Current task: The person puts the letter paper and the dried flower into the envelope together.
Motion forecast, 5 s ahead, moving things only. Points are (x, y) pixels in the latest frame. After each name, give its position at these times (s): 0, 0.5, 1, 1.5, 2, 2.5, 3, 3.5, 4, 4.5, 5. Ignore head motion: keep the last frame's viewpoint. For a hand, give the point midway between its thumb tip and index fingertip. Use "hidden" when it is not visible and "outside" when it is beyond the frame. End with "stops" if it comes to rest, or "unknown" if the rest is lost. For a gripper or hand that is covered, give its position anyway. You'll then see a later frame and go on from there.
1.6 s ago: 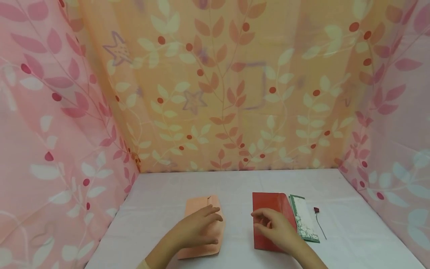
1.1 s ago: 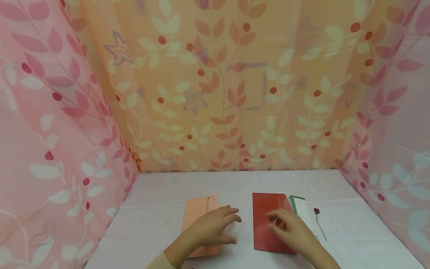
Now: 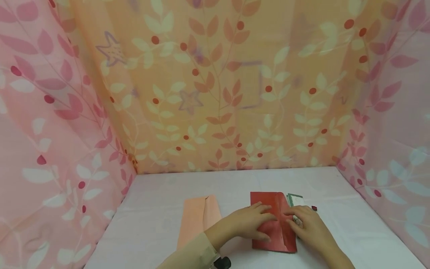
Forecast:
left hand: (275, 232) (280, 229) (282, 232) (282, 233) (280, 229) (277, 229) (268, 229) stops
right hand: (285, 219) (288, 225) (287, 228) (286, 229) (287, 230) (286, 231) (281, 233) (281, 234) (295, 223) (305, 225) (307, 228)

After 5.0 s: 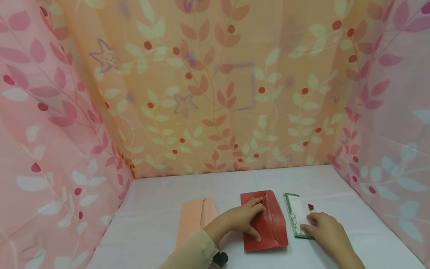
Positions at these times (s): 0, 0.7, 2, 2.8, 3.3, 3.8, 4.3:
green-bordered folded letter paper: (298, 215) (299, 217) (291, 218) (290, 221) (288, 218) (291, 212) (280, 208)
right hand: (304, 227) (305, 227) (304, 228) (304, 225) (304, 223) (307, 217) (295, 217)

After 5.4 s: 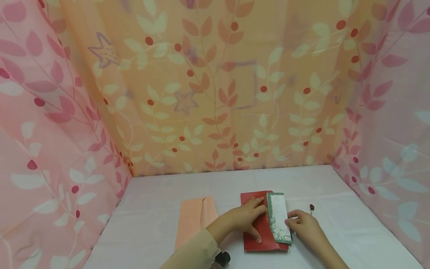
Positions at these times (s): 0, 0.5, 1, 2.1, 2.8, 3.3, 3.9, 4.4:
green-bordered folded letter paper: (279, 217) (277, 218) (272, 217) (268, 216) (266, 215) hidden hidden hidden
right hand: (287, 221) (283, 219) (276, 217) (268, 216) (267, 218) (265, 219) (262, 219) (261, 221)

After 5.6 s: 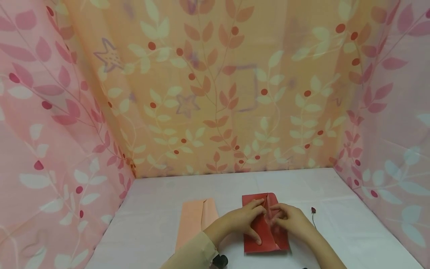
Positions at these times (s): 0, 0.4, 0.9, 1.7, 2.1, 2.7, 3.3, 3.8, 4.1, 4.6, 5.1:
dried red flower with stem: (313, 220) (313, 220) (313, 220) (313, 220) (314, 221) (315, 216) (315, 212) (317, 206) (312, 205) (302, 206) (292, 206)
right hand: (272, 217) (284, 212) (300, 213) (313, 219) (313, 220) (319, 222) (320, 216) (318, 208) (313, 207) (303, 207) (292, 209)

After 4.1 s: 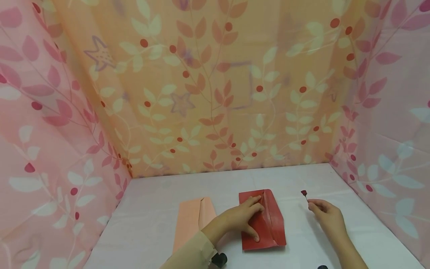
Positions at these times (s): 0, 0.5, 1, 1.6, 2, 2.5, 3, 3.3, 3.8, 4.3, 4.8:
dried red flower with stem: (308, 201) (298, 202) (288, 203) (274, 207) (267, 207) hidden hidden hidden hidden hidden hidden
right hand: (309, 203) (300, 204) (289, 206) (272, 214) (266, 214) (262, 215) (261, 215) (260, 216) (260, 217) (258, 218) (270, 219)

